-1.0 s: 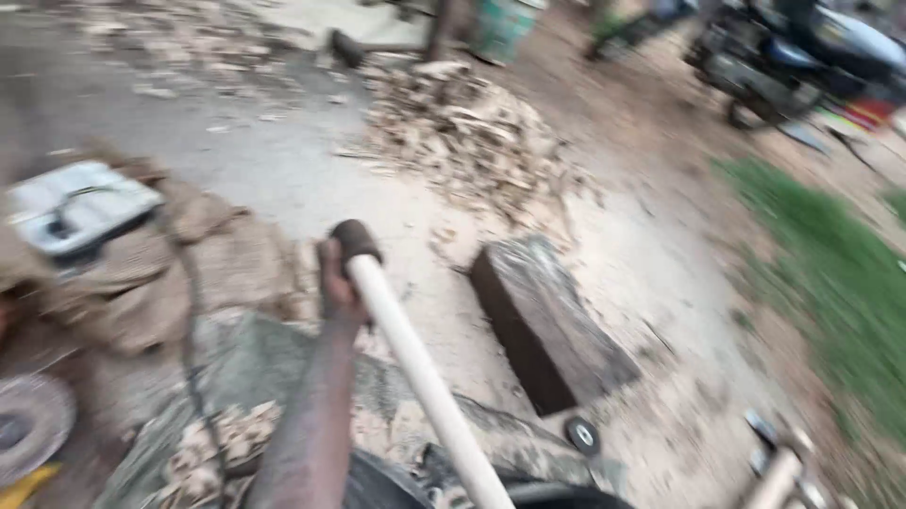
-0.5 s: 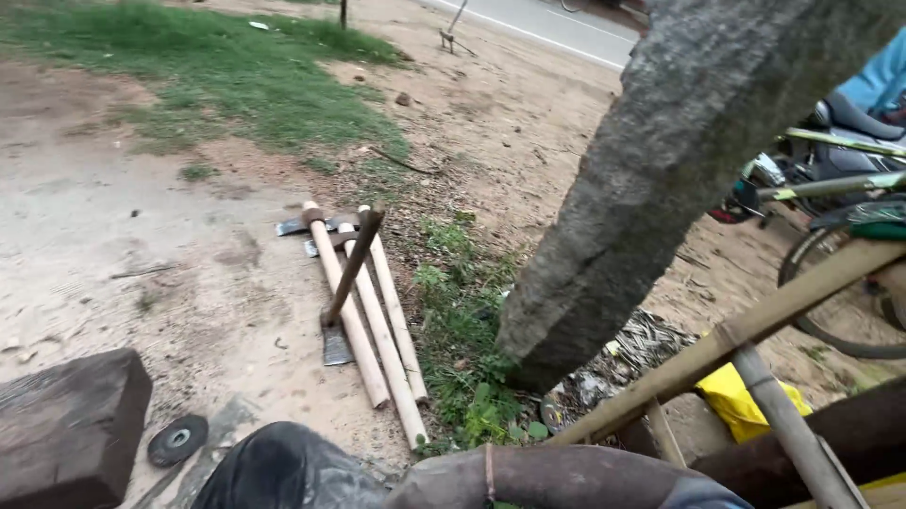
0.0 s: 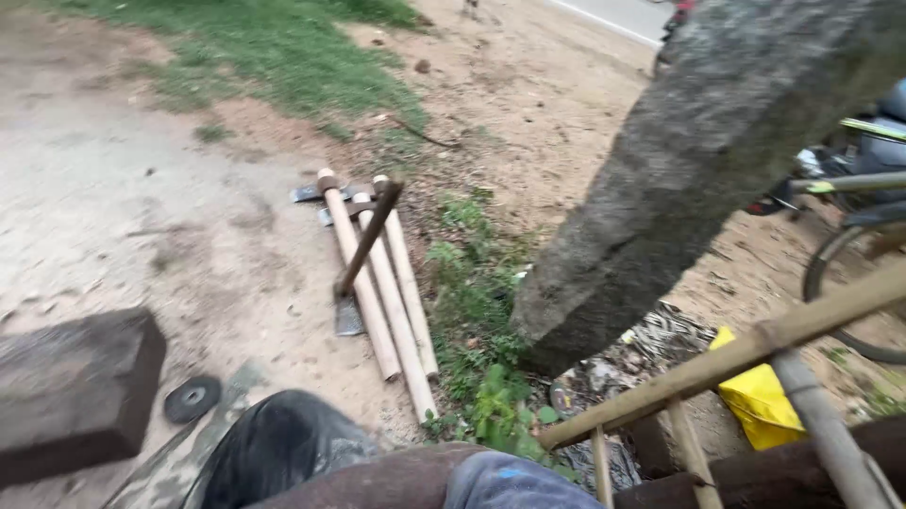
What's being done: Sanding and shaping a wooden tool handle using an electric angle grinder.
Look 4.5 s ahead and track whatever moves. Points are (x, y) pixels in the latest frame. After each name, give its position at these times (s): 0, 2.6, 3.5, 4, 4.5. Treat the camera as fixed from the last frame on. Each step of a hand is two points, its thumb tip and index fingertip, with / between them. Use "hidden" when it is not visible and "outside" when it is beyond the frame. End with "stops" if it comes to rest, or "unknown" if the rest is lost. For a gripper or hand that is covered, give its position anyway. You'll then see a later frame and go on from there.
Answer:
long pale wooden handle: hidden (277, 367) outside stops
left hand: outside/(21, 287) outside outside outside outside
right hand: outside (498, 290)/(484, 271) unknown

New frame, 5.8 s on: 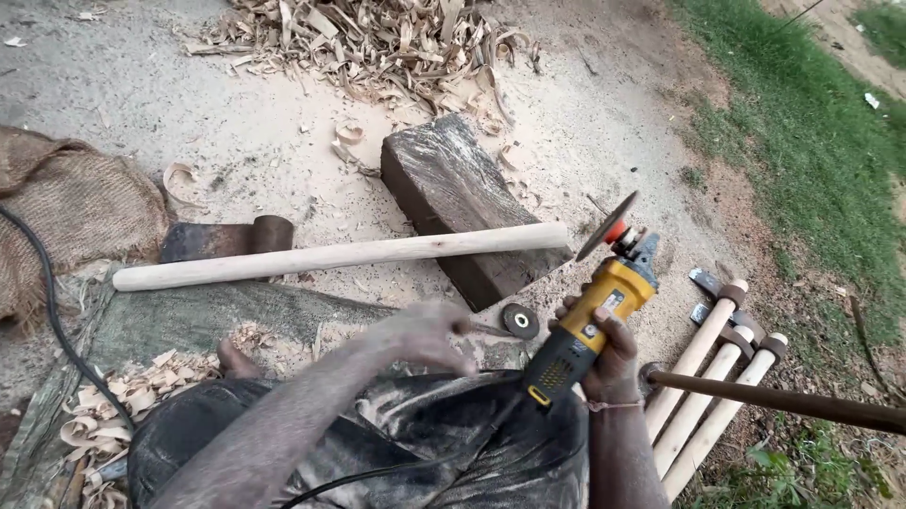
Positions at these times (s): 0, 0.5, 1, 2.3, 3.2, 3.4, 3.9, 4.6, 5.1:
long pale wooden handle: (344, 256) (291, 315) (281, 331) (289, 330) (285, 330) (283, 333) (278, 333) (271, 343) (270, 340)
yellow angle grinder with orange disc: (597, 311) (604, 295) (581, 295) (541, 298) (570, 289) (558, 294) (500, 312) (567, 290) (559, 291)
left hand: (466, 360)/(456, 322) (326, 310)/(332, 296) (322, 341)/(336, 313) (327, 351)/(336, 319) (343, 359)/(338, 320) (328, 349)/(336, 319) (347, 356)/(340, 313) (334, 356)/(339, 328) (330, 330)/(334, 314)
right hand: (597, 314)/(581, 289) (583, 317)/(605, 284) (561, 317)/(577, 282) (536, 325)/(547, 279) (551, 314)/(564, 274) (547, 317)/(559, 275) (499, 340)/(506, 282) (547, 316)/(560, 278) (552, 316)/(562, 276)

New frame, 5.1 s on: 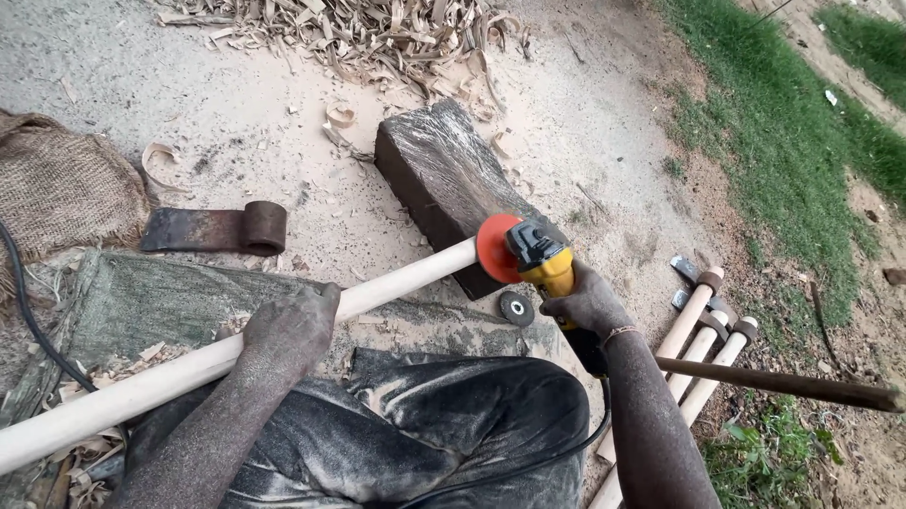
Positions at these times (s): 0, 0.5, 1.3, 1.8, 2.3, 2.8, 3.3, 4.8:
long pale wooden handle: (262, 336) (258, 333) (260, 337) (257, 339) (254, 336) (242, 339) stops
yellow angle grinder with orange disc: (553, 283) (514, 293) (558, 278) (551, 283) (552, 280) (519, 284) (460, 301) (536, 277)
left hand: (319, 322)/(323, 304) (310, 331)/(319, 307) (315, 341)/(322, 311) (314, 348)/(321, 309) (326, 345)/(323, 310) (329, 349)/(316, 302) (322, 347)/(316, 302) (312, 338)/(305, 317)
right hand: (546, 309)/(556, 268) (514, 324)/(519, 272) (536, 308)/(549, 268) (532, 312)/(543, 269) (533, 308)/(545, 266) (507, 313)/(513, 267) (470, 336)/(471, 275) (529, 303)/(539, 261)

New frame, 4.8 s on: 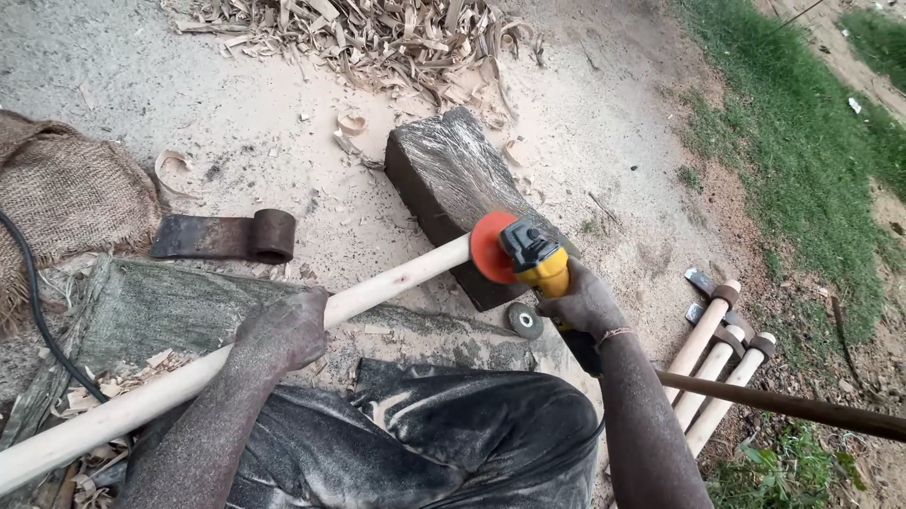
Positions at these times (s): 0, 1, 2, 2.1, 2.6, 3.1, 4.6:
yellow angle grinder with orange disc: (549, 283) (555, 277) (538, 289) (544, 285) (532, 290) (535, 289) (546, 280)
left hand: (323, 342)/(317, 320) (322, 341)/(327, 313) (335, 346)/(334, 314) (333, 344)/(333, 312) (344, 346)/(337, 309) (346, 349)/(336, 312) (344, 340)/(336, 310)
right hand: (541, 309)/(553, 267) (538, 305)/(551, 261) (529, 317)/(541, 273) (534, 312)/(544, 269) (522, 322)/(532, 270) (522, 320)/(532, 273) (529, 308)/(538, 265)

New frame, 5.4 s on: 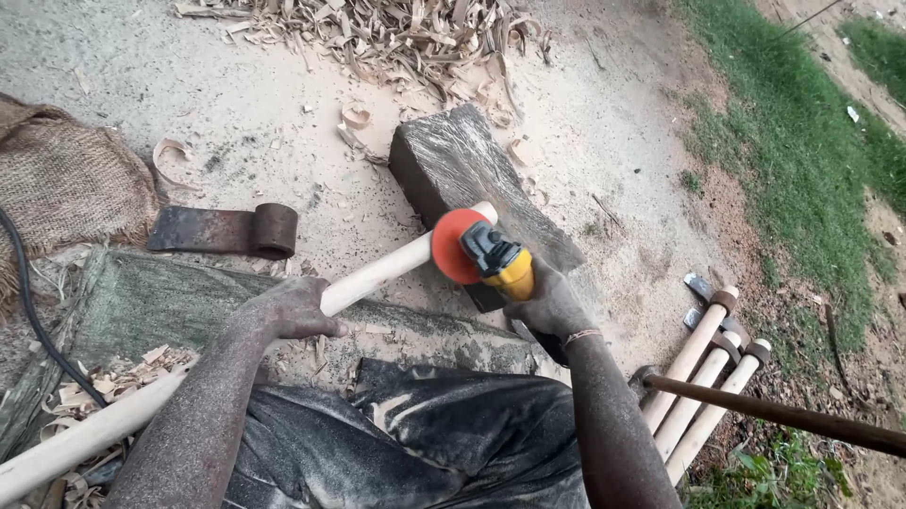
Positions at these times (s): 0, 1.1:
yellow angle grinder with orange disc: (514, 280) (537, 277)

